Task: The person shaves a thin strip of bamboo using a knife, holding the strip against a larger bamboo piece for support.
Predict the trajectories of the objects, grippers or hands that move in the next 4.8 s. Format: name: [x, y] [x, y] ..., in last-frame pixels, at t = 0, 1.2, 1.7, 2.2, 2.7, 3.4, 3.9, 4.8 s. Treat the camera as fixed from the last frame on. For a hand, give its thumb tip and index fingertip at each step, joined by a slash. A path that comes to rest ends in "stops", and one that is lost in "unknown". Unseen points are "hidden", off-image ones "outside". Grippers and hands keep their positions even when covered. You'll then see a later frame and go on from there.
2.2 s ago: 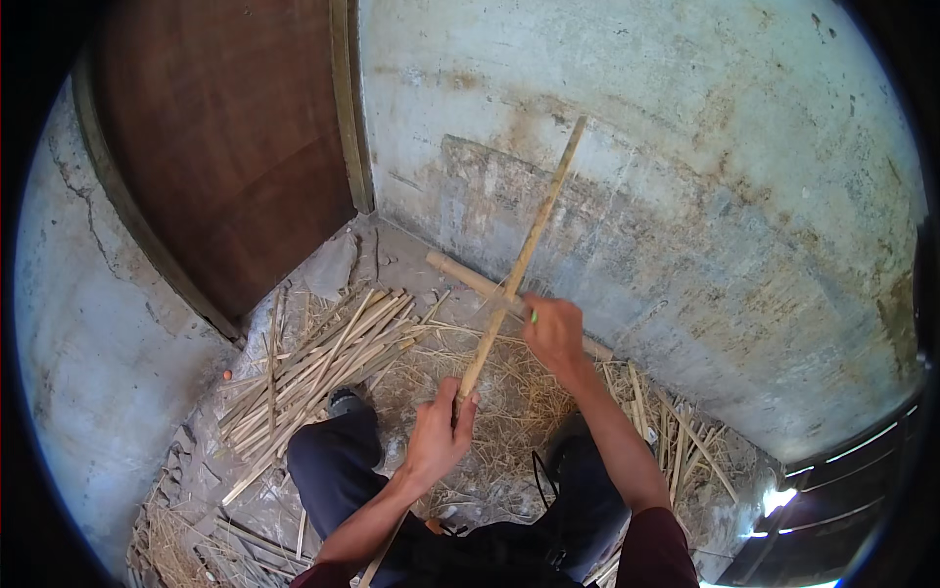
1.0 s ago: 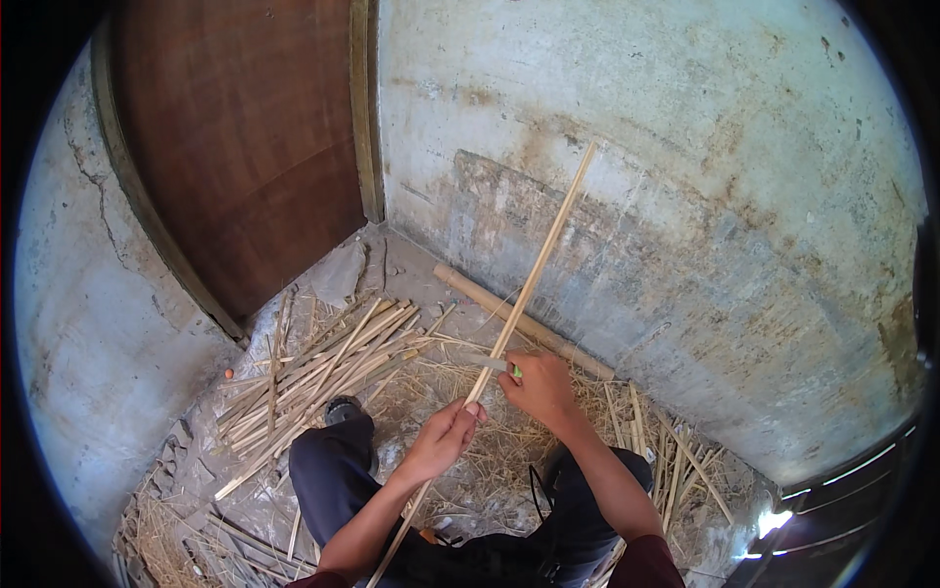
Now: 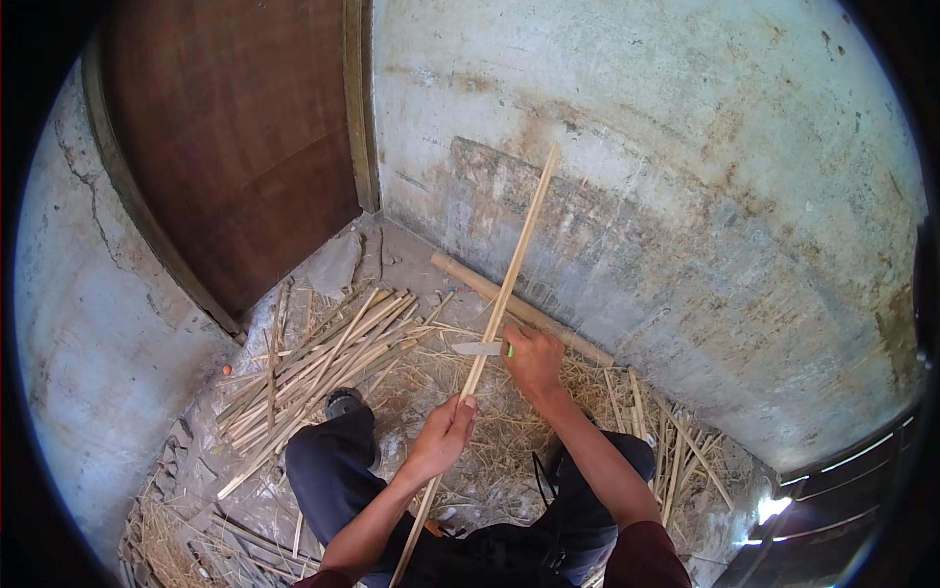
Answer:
long thin bamboo strip: [477, 367] [470, 379] [490, 377] [495, 379] [517, 393] [480, 394] [495, 402] [489, 430]
knife with green handle: [496, 348] [499, 368] [525, 341] [535, 333] [599, 298] [515, 356] [565, 313] [598, 309]
left hand: [470, 399]/[473, 422] [465, 410]/[464, 429] [478, 420]/[474, 438] [478, 428]/[470, 447] [478, 454]/[470, 472] [465, 435]/[462, 436] [470, 451]/[462, 454] [441, 506]/[428, 505]
right hand: [507, 341]/[511, 340] [510, 369]/[507, 368] [537, 341]/[533, 338] [543, 330]/[543, 331] [601, 304]/[600, 300] [525, 363]/[522, 356] [573, 324]/[571, 318] [606, 316]/[603, 314]

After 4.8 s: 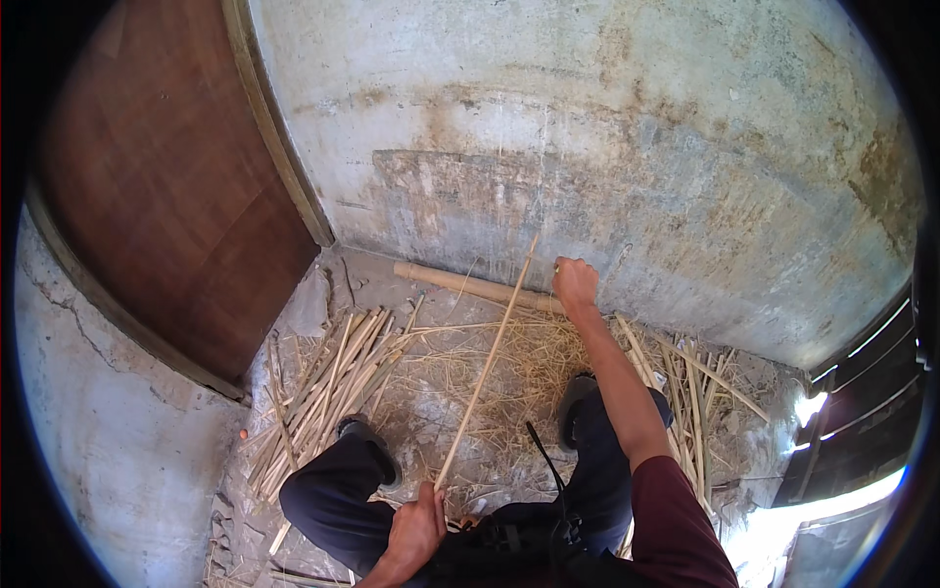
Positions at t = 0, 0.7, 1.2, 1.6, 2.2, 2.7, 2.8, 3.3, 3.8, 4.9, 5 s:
long thin bamboo strip: [468, 413] [421, 411] [425, 350] [441, 355] [439, 355] [428, 363] [426, 363] [428, 372] [436, 371] [449, 376] [449, 376]
knife with green handle: [552, 266] [585, 300] [514, 275] [454, 340] [445, 372] [463, 342] [470, 335] [470, 330] [464, 343] [461, 355] [460, 355]
left hand: [443, 497]/[432, 499] [409, 481]/[409, 489] [428, 368]/[431, 375] [441, 374]/[451, 379] [434, 387]/[444, 393] [423, 400]/[428, 403] [422, 401]/[427, 404] [422, 415]/[424, 415] [428, 421]/[424, 418] [436, 432]/[429, 428] [436, 432]/[429, 428]
right hand: [562, 270]/[559, 269] [583, 311]/[592, 305] [508, 274]/[513, 264] [465, 353]/[466, 337] [461, 381]/[456, 378] [473, 355]/[475, 352] [478, 347]/[477, 345] [482, 337]/[482, 334] [473, 354]/[472, 350] [472, 372]/[467, 369] [472, 369]/[467, 366]

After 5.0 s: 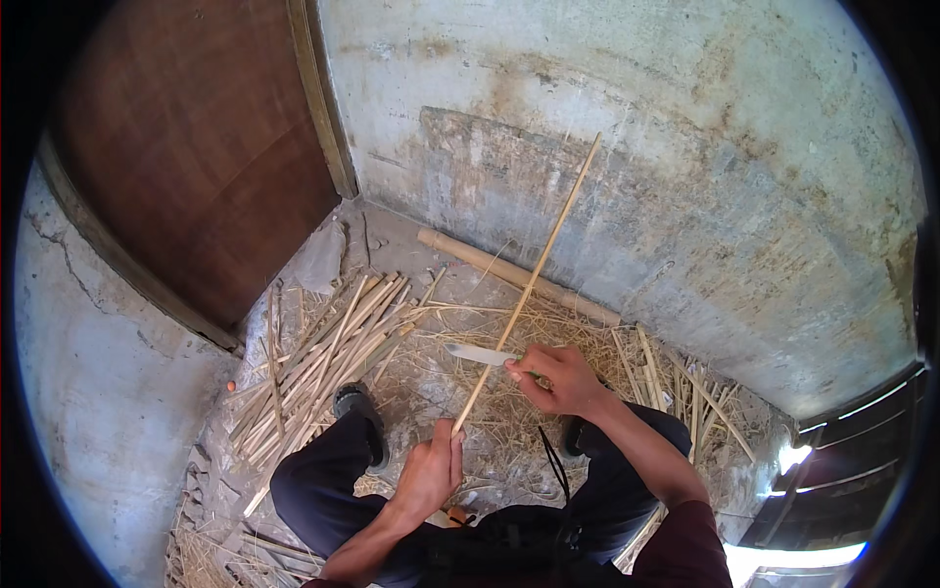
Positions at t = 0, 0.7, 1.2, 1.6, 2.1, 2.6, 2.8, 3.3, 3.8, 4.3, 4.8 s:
long thin bamboo strip: [483, 378] [491, 375] [499, 382] [503, 383] [503, 357] [497, 360] [500, 365] [502, 380] [482, 380] [490, 386] [486, 387]
knife with green handle: [505, 360] [598, 268] [553, 305] [557, 303] [542, 320] [519, 336] [532, 321] [563, 292] [505, 352] [551, 297] [528, 322]
left hand: [460, 438]/[453, 432] [459, 442]/[453, 437] [474, 441]/[464, 436] [491, 445]/[475, 429] [502, 367]/[504, 381] [492, 377]/[492, 392] [494, 385]/[490, 396] [494, 407]/[488, 411] [477, 400]/[474, 412] [484, 412]/[478, 418] [478, 417]/[473, 420]
right hand: [516, 378]/[511, 374] [590, 281]/[591, 282] [542, 312]/[557, 289] [534, 320]/[556, 292] [535, 331]/[547, 304] [530, 345]/[530, 337] [540, 331]/[539, 322] [567, 295]/[566, 290] [518, 358]/[513, 344] [555, 309]/[554, 300] [542, 326]/[537, 314]

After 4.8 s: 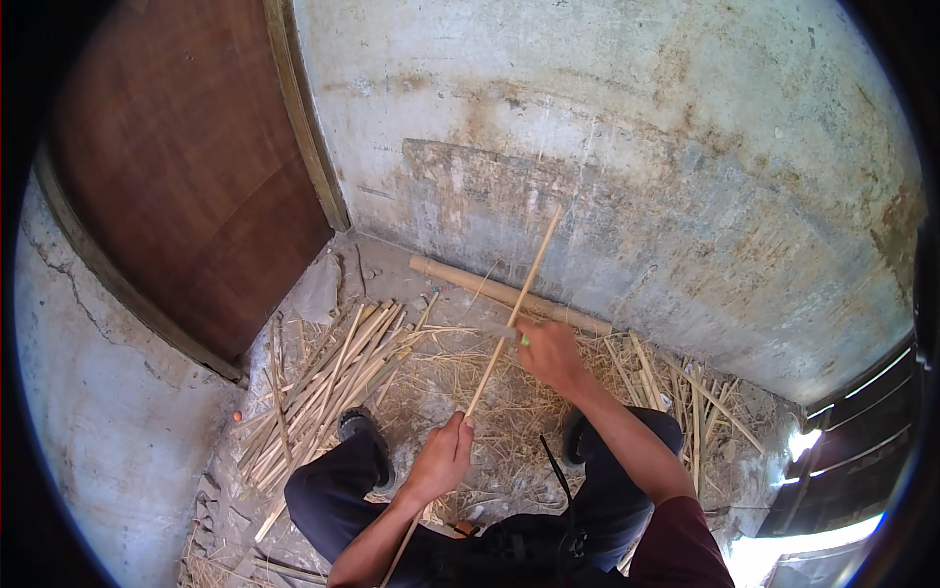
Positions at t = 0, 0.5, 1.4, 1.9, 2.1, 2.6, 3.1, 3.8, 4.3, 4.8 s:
long thin bamboo strip: [477, 395] [495, 405] [499, 419] [503, 428] [513, 430] [467, 406] stops
knife with green handle: [514, 334] [574, 276] [582, 287] [605, 268] [619, 280] [553, 319] [484, 373] [476, 390] [488, 374] [510, 345]
left hand: [471, 424]/[467, 428] [481, 439]/[472, 442] [480, 463]/[466, 463] [482, 467]/[469, 467] [489, 470]/[479, 469] [456, 427]/[455, 452] [454, 419]/[455, 448] [450, 418]/[452, 442] [454, 422]/[453, 431] [457, 427]/[454, 433]
right hand: [528, 336]/[522, 325] [576, 288]/[573, 278] [585, 288]/[584, 286] [602, 274]/[600, 269] [620, 279]/[619, 284] [548, 314]/[556, 306] [489, 388]/[493, 382] [489, 401]/[486, 394] [498, 387]/[495, 383] [513, 363]/[512, 358]

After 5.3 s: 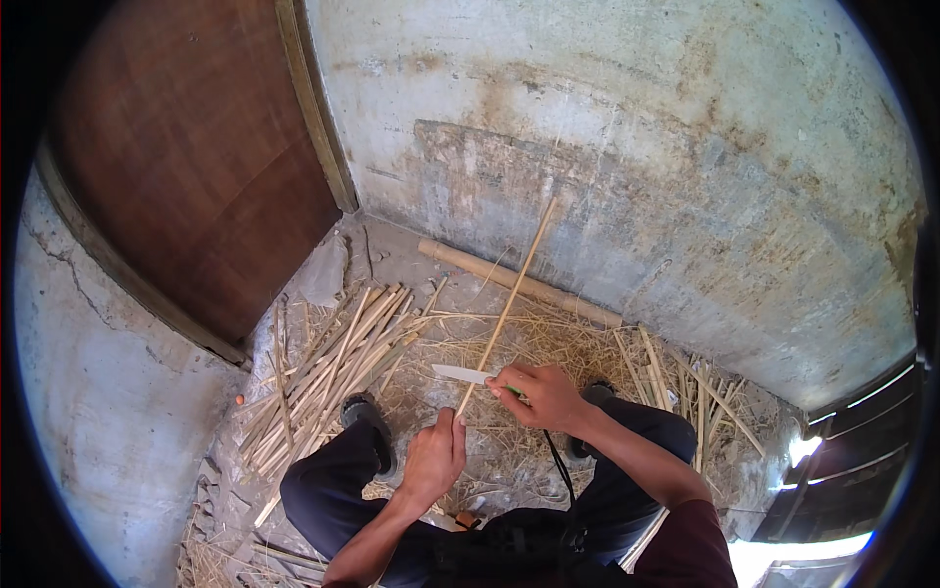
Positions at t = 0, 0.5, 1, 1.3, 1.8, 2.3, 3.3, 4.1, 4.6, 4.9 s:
long thin bamboo strip: [466, 398] [464, 399] [472, 401] [469, 401] [481, 400] [477, 403] [481, 402] [478, 435] [435, 414] [417, 363]
knife with green handle: [488, 379] [485, 386] [533, 327] [498, 380] [551, 316] [522, 345] [566, 295] [614, 261] [608, 305] [628, 278]
left hand: [461, 421]/[453, 425] [465, 422]/[454, 425] [470, 428]/[456, 431] [468, 426]/[455, 427] [472, 435]/[460, 436] [472, 433]/[460, 438] [473, 432]/[462, 435] [460, 474]/[447, 478] [430, 428]/[414, 434] [414, 376]/[399, 379]
right hand: [499, 393]/[497, 387] [498, 401]/[493, 394] [534, 342]/[537, 341] [510, 386]/[510, 383] [547, 332]/[548, 330] [530, 357]/[527, 353] [569, 307]/[572, 305] [611, 266]/[611, 267] [595, 316]/[596, 313] [626, 289]/[635, 281]

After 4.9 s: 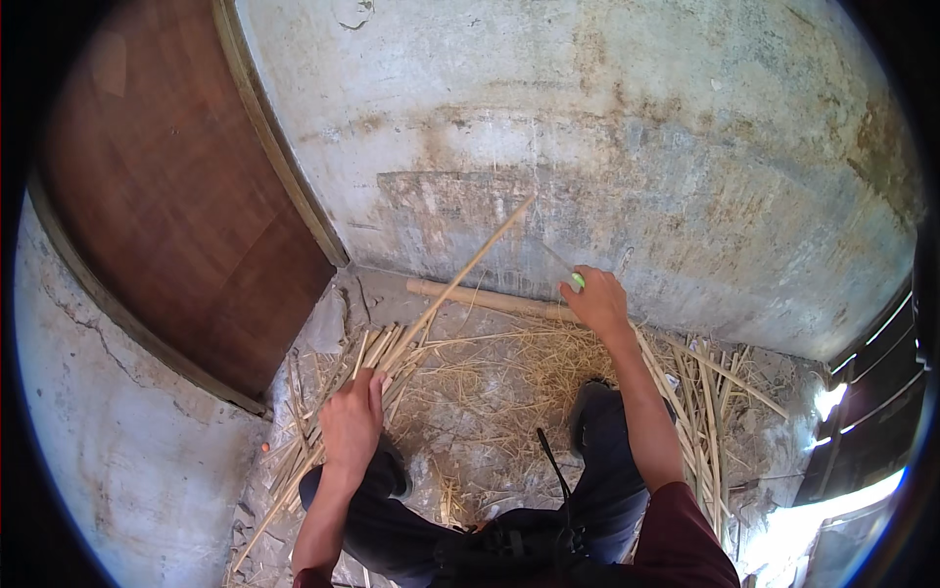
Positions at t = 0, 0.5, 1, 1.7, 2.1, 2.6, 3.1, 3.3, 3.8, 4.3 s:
long thin bamboo strip: [382, 367] [338, 382] [315, 283] [434, 179] [479, 179] [451, 184] [503, 188] [519, 187] [540, 200] [555, 208]
knife with green handle: [570, 270] [550, 294] [504, 311] [497, 303] [512, 289] [490, 320] [488, 323] [483, 336] [520, 297] [540, 280]
left hand: [380, 377]/[371, 382] [400, 364]/[384, 360] [395, 313]/[387, 296] [491, 385]/[481, 353] [482, 382]/[488, 381] [473, 376]/[482, 376] [446, 386]/[447, 392] [447, 394]/[446, 401] [450, 409]/[444, 413] [452, 421]/[446, 425]
right hand: [568, 280]/[580, 272] [539, 296]/[542, 297] [487, 342]/[494, 332] [468, 337]/[479, 325] [480, 316]/[483, 302] [464, 344]/[464, 330] [498, 323]/[484, 312] [497, 330]/[492, 328] [529, 294]/[525, 291] [544, 279]/[543, 278]

